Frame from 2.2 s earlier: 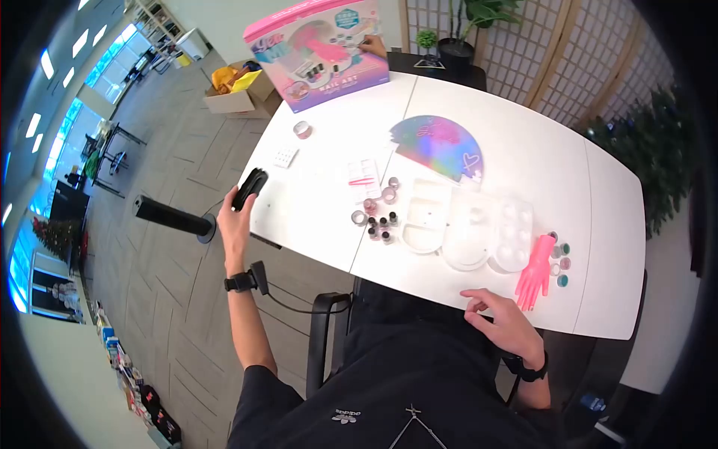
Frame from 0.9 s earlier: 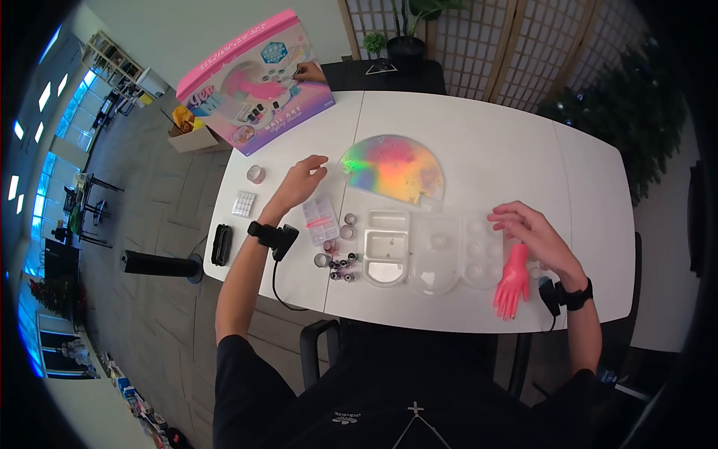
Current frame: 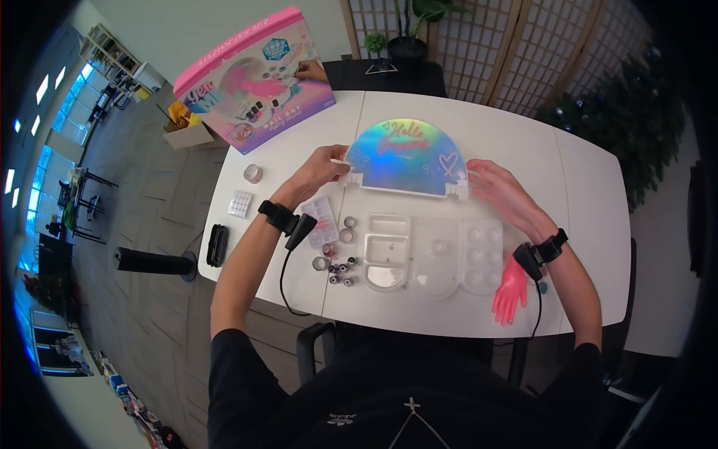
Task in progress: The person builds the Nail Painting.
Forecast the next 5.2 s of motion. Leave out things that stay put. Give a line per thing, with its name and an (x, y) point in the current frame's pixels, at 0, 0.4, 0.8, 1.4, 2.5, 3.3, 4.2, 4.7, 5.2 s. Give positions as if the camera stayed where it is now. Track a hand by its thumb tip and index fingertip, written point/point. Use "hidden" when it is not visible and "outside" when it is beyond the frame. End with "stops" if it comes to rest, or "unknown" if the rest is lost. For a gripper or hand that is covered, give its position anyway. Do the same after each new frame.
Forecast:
holographic semicircular panel: (405, 158) (422, 169) (439, 183) (443, 199) (446, 217) (437, 204) stops
purple glitter pot: (527, 246) (527, 246) (527, 246) (527, 246) (527, 246) (527, 246) (530, 244) (490, 240) (474, 234)
left hand: (351, 170)/(355, 156) (381, 176)/(389, 160) (397, 183)/(405, 175) (401, 201)/(414, 191) (404, 216)/(421, 208) (390, 244)/(402, 192) (439, 318)/(455, 304) (461, 303)/(480, 289) (461, 301)/(483, 286)
right hand: (478, 168)/(465, 165) (485, 205)/(486, 172) (435, 284)/(432, 235) (436, 282)/(428, 243) (435, 285)/(424, 246) (461, 274)/(462, 235) (533, 252)/(532, 241) (497, 250)/(495, 236) (485, 243)/(478, 234)

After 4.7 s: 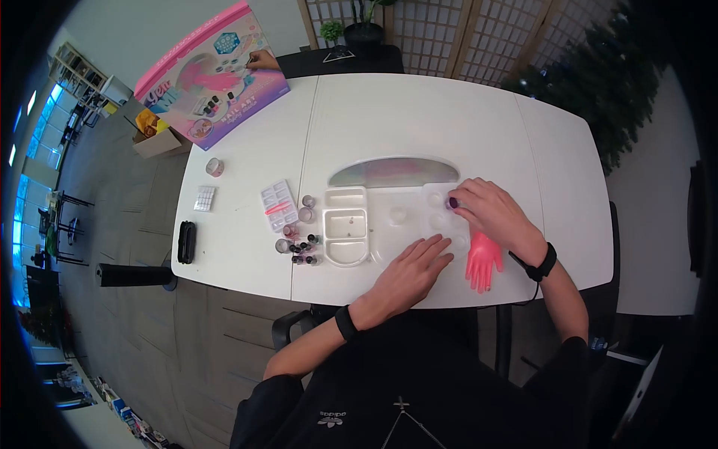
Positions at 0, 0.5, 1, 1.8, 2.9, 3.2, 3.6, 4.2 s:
purple glitter pot: (452, 202) (435, 198) stops
green glitter pot: (513, 217) (513, 217) (513, 217) (513, 214) (455, 199) stops
right hand: (460, 212)/(456, 197) (447, 206)/(438, 198) (447, 206)/(442, 191) (515, 221)/(517, 213) (465, 206)/(461, 199) (461, 209)/(459, 198) (520, 220)/(520, 210) (519, 233)/(522, 230)

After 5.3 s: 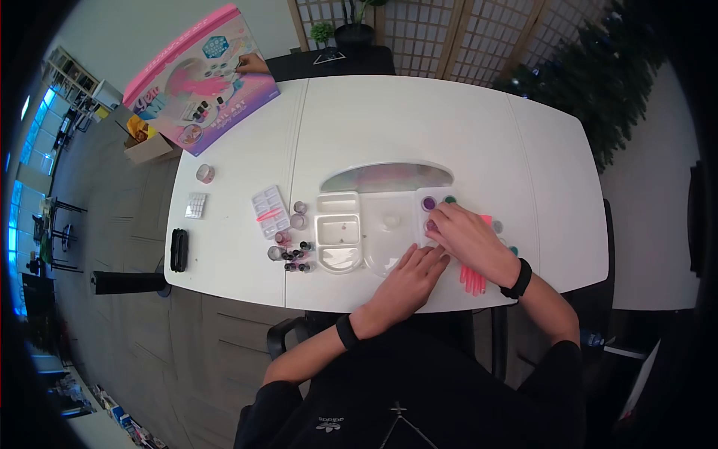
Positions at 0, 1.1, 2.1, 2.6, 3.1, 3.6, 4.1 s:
teal glitter pot: (513, 250) (513, 252) (451, 225) stops
silver glitter pot: (497, 227) (497, 227) hidden hidden (503, 221) (431, 251) (432, 249)
left hand: (424, 278)/(445, 255) (432, 275)/(447, 258) (426, 278)/(445, 257) (426, 277)/(445, 257) (430, 275)/(446, 253) (424, 264)/(429, 240) (432, 262)/(434, 241)
right hand: (432, 233)/(439, 225) (517, 259)/(518, 249) (457, 235)/(455, 222) (493, 224)/(494, 210) (503, 226)/(505, 217) (439, 259)/(439, 241) (469, 255)/(471, 236)

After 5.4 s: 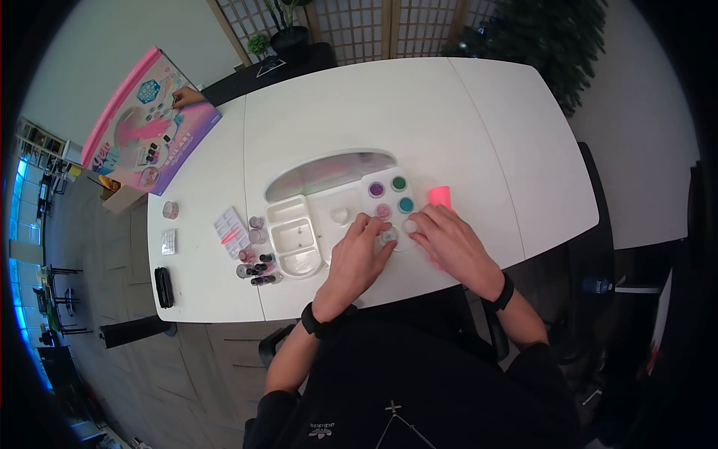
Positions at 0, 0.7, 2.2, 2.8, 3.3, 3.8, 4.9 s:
purple nail polish bottle: (251, 272) (251, 272) (268, 267) (283, 259) stops
left hand: (392, 244)/(385, 228) (388, 249)/(383, 225) (255, 260)/(251, 255) (287, 262)/(278, 258) (226, 276)/(225, 266) (257, 284)/(250, 269) (251, 274)/(245, 263)
right hand: (415, 237)/(416, 221) (416, 238)/(416, 223) (323, 283)/(316, 272) (324, 287)/(315, 277) (330, 304)/(317, 293) outside outside/(318, 442)

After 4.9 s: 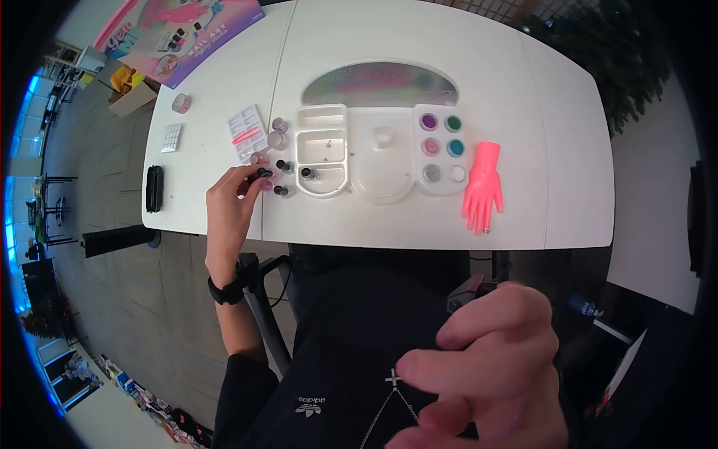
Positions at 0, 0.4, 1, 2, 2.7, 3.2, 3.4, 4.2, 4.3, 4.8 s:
hot pink nail polish bottle: (260, 180) (280, 199) (310, 213) hidden (317, 174) stops
light pink nail polish bottle: (267, 174) (284, 181) (322, 194) (352, 210) (344, 212) stops
pale shimmer nail polish bottle: (282, 191) (282, 191) (282, 191) (282, 191) (282, 191) (312, 210) (335, 199) (335, 173) stops
teal nail polish bottle: (284, 166) (284, 166) (284, 166) (284, 166) (284, 166) (284, 166) (284, 166) (277, 164) (271, 164) (365, 190)
left hand: (260, 182)/(257, 168) (271, 188)/(269, 173) (309, 194)/(309, 184) (338, 171)/(321, 168) (278, 196)/(271, 179) (309, 222)/(309, 200) (329, 216)/(328, 186) (279, 172)/(275, 157) (275, 173)/(270, 156) (360, 206)/(365, 173)
right hand: outside/(371, 447) (345, 207)/(329, 181) (327, 201)/(320, 178) (351, 221)/(349, 206) (361, 220)/(357, 199) (341, 226)/(336, 202) (337, 209)/(333, 184) (337, 186)/(333, 165) (337, 186)/(334, 162) (373, 200)/(369, 168)

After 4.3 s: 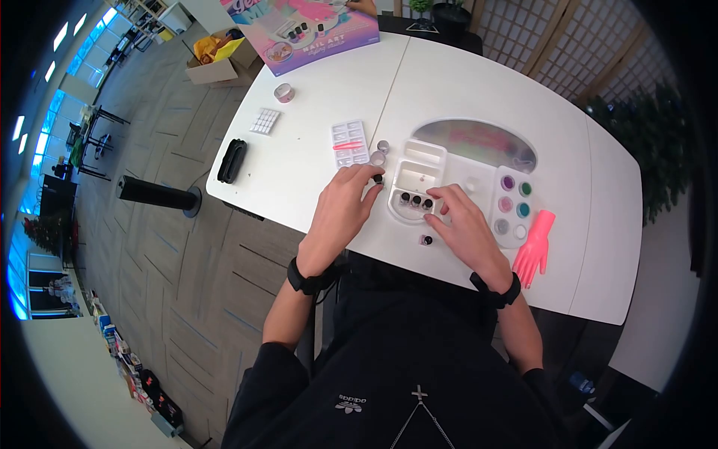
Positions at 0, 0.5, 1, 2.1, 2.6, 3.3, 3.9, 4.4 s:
teal nail polish bottle: (378, 180) (464, 225) (493, 263) stops
clear jar with blue contents: (345, 185) (345, 185) hidden (349, 189) (429, 251) (425, 253) (427, 251) (424, 246)
left hand: (380, 189)/(379, 172) (456, 237)/(468, 211) (360, 169)/(363, 153) (344, 200)/(343, 196) (416, 269)/(416, 261) (417, 267)/(421, 257) (419, 266)/(416, 260) (419, 263)/(422, 253)
right hand: (429, 216)/(431, 195) (465, 235)/(469, 209) (489, 269)/(493, 258) (493, 264)/(497, 245) (434, 265)/(426, 252) (423, 266)/(421, 264) (434, 257)/(427, 258) (428, 256)/(424, 250)

